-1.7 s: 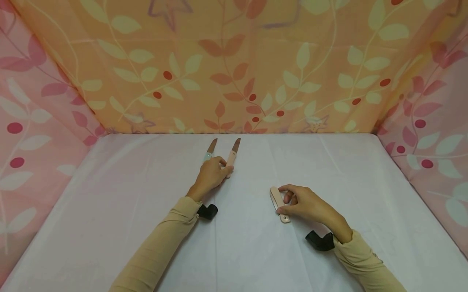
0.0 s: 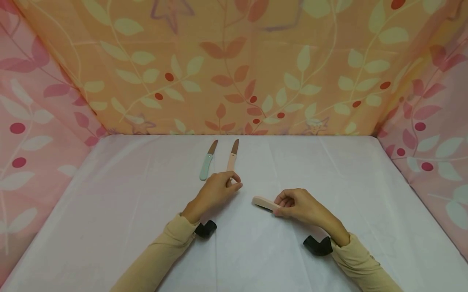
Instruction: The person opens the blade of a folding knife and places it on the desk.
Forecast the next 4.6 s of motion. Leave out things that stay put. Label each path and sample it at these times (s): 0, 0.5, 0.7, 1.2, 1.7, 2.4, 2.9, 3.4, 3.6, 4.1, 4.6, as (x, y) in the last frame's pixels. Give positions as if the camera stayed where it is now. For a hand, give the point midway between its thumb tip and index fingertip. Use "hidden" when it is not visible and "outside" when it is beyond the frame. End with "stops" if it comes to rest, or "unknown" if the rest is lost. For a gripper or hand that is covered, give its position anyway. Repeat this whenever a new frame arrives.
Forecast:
pink folding knife: (268, 205) (263, 207) (263, 208) (266, 206) (267, 204) (264, 193) (265, 189) (266, 190) (264, 188) stops
left hand: (240, 186) (250, 200) (251, 207) (253, 213) (255, 214) (253, 205) (256, 203) (258, 204) (256, 202) stops
right hand: (275, 212) (270, 212) (270, 211) (268, 206) (269, 200) (274, 193) (265, 202) (266, 204) (267, 203) (269, 201) (265, 205)

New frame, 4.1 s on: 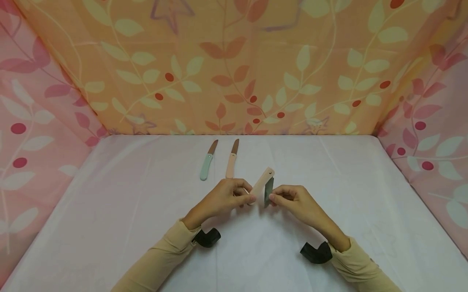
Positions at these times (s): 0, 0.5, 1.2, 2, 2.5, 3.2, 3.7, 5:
pink folding knife: (262, 185) (263, 185) (261, 184) (256, 178) (258, 180) (263, 191) (266, 196) (267, 194)
left hand: (254, 200) (255, 200) (257, 198) (249, 192) (247, 195) (249, 206) (249, 212) (248, 208)
right hand: (269, 200) (265, 204) (265, 204) (276, 193) (284, 185) (290, 179) stops

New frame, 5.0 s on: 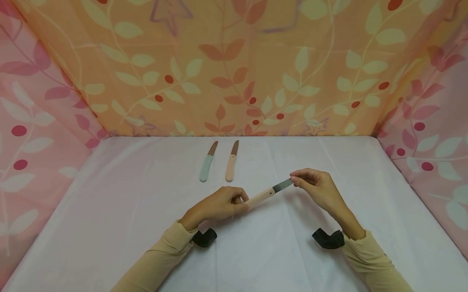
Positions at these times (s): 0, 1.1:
pink folding knife: (266, 195) (253, 162)
left hand: (247, 209) (246, 176)
right hand: (291, 178) (280, 145)

